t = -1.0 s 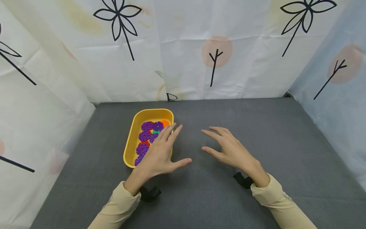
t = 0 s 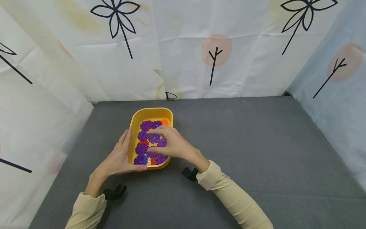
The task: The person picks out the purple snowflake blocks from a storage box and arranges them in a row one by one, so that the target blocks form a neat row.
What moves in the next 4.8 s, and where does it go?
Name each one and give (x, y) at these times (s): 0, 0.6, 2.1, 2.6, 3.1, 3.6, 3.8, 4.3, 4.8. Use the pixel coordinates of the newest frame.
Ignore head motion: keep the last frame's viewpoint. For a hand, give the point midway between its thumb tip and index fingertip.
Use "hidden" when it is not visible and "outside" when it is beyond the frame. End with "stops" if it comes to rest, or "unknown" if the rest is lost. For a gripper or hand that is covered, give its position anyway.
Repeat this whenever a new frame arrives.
purple snowflake block: (141, 160) (141, 160) (139, 159) (140, 158) (141, 144) (164, 127) (176, 123) (183, 126) (183, 131)
right hand: (146, 144) (132, 157) (132, 163) (133, 161) (136, 145) (160, 128) (172, 124) (180, 126) (180, 132)

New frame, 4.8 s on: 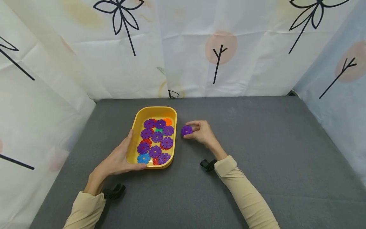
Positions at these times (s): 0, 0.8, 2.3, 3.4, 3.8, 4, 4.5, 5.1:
right hand: (183, 131) (183, 134) (148, 142) (147, 154) (146, 157) (145, 158) (144, 160) (142, 154)

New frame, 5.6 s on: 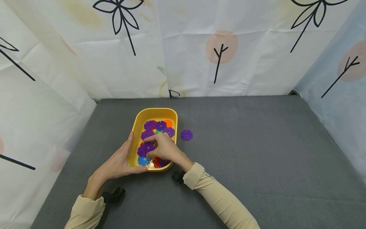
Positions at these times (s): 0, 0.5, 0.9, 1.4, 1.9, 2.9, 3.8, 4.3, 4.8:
purple snowflake block: (149, 148) (158, 135) (183, 127) (200, 127) (200, 129) (199, 133) stops
right hand: (142, 149) (153, 136) (179, 127) (196, 127) (196, 131) (193, 132) (154, 146) (154, 156) (152, 154)

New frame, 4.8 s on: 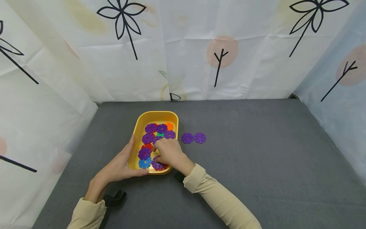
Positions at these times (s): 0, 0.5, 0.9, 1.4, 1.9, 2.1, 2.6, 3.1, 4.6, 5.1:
purple snowflake block: (158, 163) (154, 156) (154, 156) (153, 156) (152, 150) (151, 146) (155, 138) (173, 133) (214, 135) (214, 135)
right hand: (153, 157) (151, 157) (151, 158) (150, 159) (146, 153) (146, 149) (150, 139) (167, 134) (210, 136) (210, 136)

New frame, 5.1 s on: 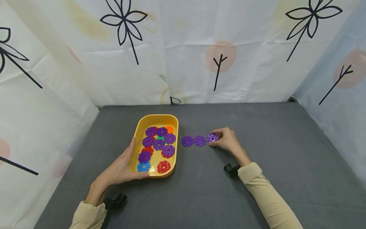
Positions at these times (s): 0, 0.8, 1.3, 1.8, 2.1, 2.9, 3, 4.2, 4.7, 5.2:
purple snowflake block: (144, 157) (144, 157) (144, 157) (144, 157) (144, 157) (144, 158) (144, 157) (144, 156) (145, 148) (162, 142)
right hand: (209, 139) (197, 134) (162, 136) (143, 144) (138, 151) (140, 157) (140, 158) (138, 158) (139, 150) (157, 143)

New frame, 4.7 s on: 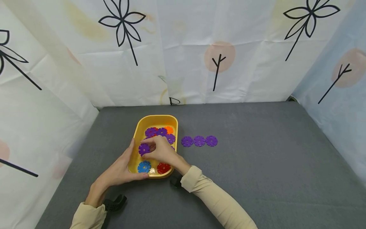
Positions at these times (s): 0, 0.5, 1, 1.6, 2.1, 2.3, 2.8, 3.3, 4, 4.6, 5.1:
purple snowflake block: (144, 149) (161, 143) (189, 137) (217, 138) (225, 138) stops
right hand: (139, 151) (157, 144) (185, 138) (214, 139) (221, 139) (221, 139) (219, 137) (190, 133) (150, 140) (150, 145) (152, 147)

